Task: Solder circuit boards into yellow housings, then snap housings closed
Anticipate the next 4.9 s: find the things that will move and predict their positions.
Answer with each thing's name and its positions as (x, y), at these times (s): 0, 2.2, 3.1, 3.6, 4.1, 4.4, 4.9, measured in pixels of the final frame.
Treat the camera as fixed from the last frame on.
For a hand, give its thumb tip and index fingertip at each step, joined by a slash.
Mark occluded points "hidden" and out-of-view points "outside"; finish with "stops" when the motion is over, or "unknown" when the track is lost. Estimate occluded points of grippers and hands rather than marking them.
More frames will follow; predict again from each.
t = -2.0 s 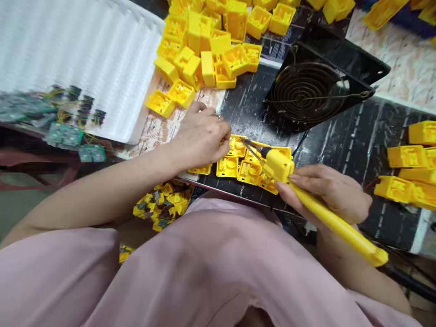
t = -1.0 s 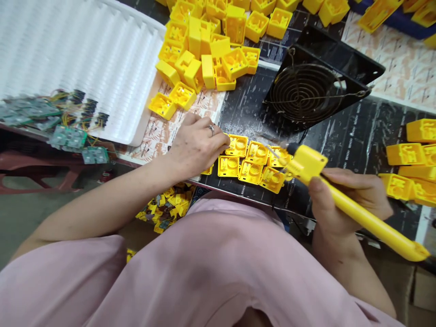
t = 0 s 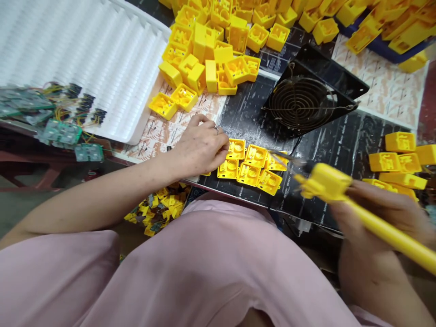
yellow soldering gun: (358, 211) (308, 195) (308, 222) (295, 224) (312, 219) (308, 214) (294, 214)
green circuit board with wires: (60, 134) (87, 131) hidden hidden hidden hidden hidden
left hand: (223, 147)/(219, 153) (96, 76)/(106, 96) (219, 165)/(214, 169) (220, 166)/(211, 171) (221, 166)/(212, 173) (221, 165)/(215, 171) (223, 160)/(215, 166)
right hand: (305, 198)/(328, 187) (289, 200)/(314, 157) (283, 208)/(300, 197) (263, 212)/(274, 215) (282, 208)/(287, 204) (279, 204)/(302, 181) (264, 206)/(277, 207)

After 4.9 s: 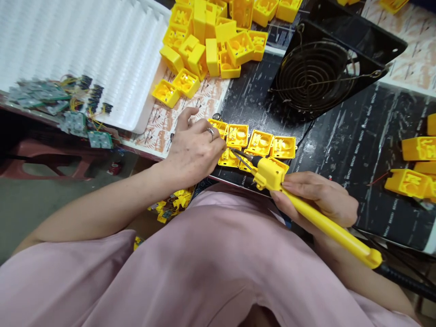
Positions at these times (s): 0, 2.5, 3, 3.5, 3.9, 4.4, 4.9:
yellow soldering gun: (298, 203) (298, 139) (324, 176) (356, 221) (318, 208) (321, 207) (343, 213)
green circuit board with wires: (75, 124) (152, 70) hidden hidden hidden hidden hidden
left hand: (224, 146)/(217, 154) (181, 38)/(187, 44) (244, 137)/(240, 144) (253, 132)/(248, 136) (255, 132)/(247, 137) (258, 134)/(249, 137) (253, 133)/(244, 138)
right hand: (266, 193)/(279, 194) (269, 148)/(269, 136) unknown

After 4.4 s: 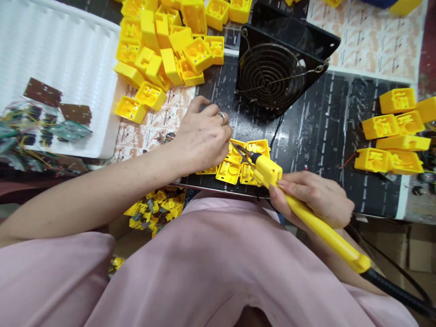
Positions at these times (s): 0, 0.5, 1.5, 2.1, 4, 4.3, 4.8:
yellow soldering gun: (293, 202) (312, 204) (304, 210) (317, 208) (330, 233) (300, 240) (305, 231)
left hand: (231, 138)/(224, 141) (226, 137)/(220, 143) (223, 145)/(214, 150) (222, 146)/(224, 147) (214, 168)/(210, 175) (218, 168)/(212, 174) (221, 159)/(214, 163)
right hand: (267, 186)/(277, 192) (284, 186)/(295, 194) (274, 196)/(285, 202) (293, 195)/(295, 198) (297, 214)/(312, 202) (275, 223)/(280, 225) (279, 209)/(288, 211)

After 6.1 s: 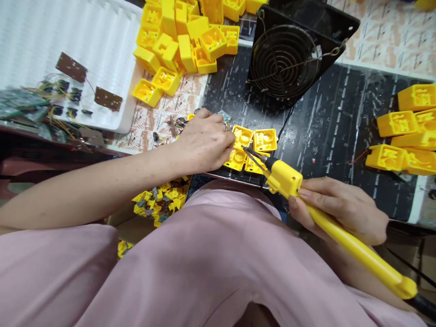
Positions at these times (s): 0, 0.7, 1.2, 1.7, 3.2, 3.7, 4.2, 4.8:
yellow soldering gun: (317, 214) (319, 210) (324, 212) (320, 223) (362, 202) (309, 164) (281, 145) (265, 147)
yellow plastic housing: (146, 92) (146, 92) (146, 92) (146, 92) (146, 92) (146, 92) (146, 92) (194, 122)
yellow plastic housing: (166, 80) (166, 80) (166, 80) (166, 80) (166, 80) (166, 80) (166, 80) (224, 143)
yellow plastic housing: (256, 163) (256, 163) (256, 163) (256, 163) (256, 163) (256, 163) (254, 163) (248, 165)
yellow plastic housing: (265, 140) (265, 140) (265, 140) (265, 140) (265, 140) (265, 140) (263, 141) (253, 145)
left hand: (229, 144)/(220, 151) (231, 146)/(222, 151) (224, 150)/(222, 156) (221, 159)/(214, 166) (221, 162)/(214, 167) (220, 171)/(239, 130) unknown
right hand: (293, 194)/(302, 202) (290, 188)/(304, 170) (294, 191)/(307, 175) (289, 209)/(296, 209) (332, 205)/(388, 174) unknown

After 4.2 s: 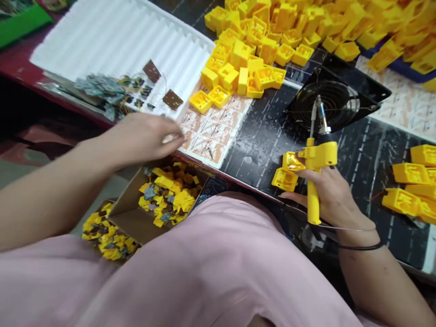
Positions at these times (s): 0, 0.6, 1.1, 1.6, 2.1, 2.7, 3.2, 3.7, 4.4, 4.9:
yellow soldering gun: (315, 168) (298, 168) (321, 166) (319, 167) (321, 171) (321, 171) (318, 170) (311, 166) (300, 164) hidden
brown circuit board with wires: (172, 100) (172, 100) (172, 100) (172, 100) (172, 100) (172, 100) (172, 100) (172, 100) (172, 100) (157, 85)
yellow plastic housing: (201, 102) (236, 134) (237, 132) (239, 130) (239, 130) (239, 124) (252, 136) (258, 148) (264, 156) (262, 153)
yellow plastic housing: (219, 95) (258, 156) (264, 128) (262, 146) (261, 168) (258, 164) (258, 164) (258, 164) (257, 172) (256, 172)
yellow plastic housing: (293, 162) (284, 164) (288, 161) (288, 161) (288, 161) (288, 161) (288, 161) (288, 161) (281, 161) (283, 161)
right hand: (284, 191)/(293, 175) (273, 189)/(280, 170) (278, 189)/(299, 164) (279, 187)/(298, 166) (282, 188)/(300, 172) (284, 186)/(299, 172) (284, 185)/(297, 172) (275, 191)/(292, 169) (270, 190)/(279, 163) unknown

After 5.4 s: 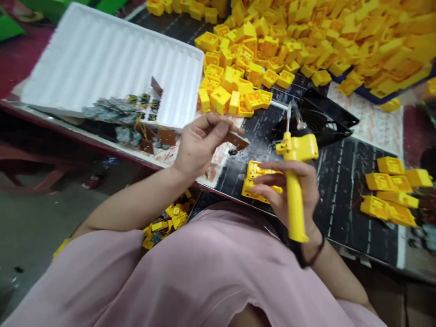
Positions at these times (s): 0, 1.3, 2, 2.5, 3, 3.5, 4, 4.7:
yellow soldering gun: hidden (298, 183) (275, 179) (301, 202) (343, 239) (319, 236) (341, 238) (341, 237)
brown circuit board with wires: (236, 140) (262, 178) hidden hidden hidden hidden hidden hidden
left hand: (230, 114)/(227, 126) (274, 165)/(267, 165) (291, 169)/(272, 162) (238, 178)/(236, 180) (243, 179)/(241, 179) (244, 179)/(240, 179) (244, 179)/(240, 180) (250, 180)/(247, 183)

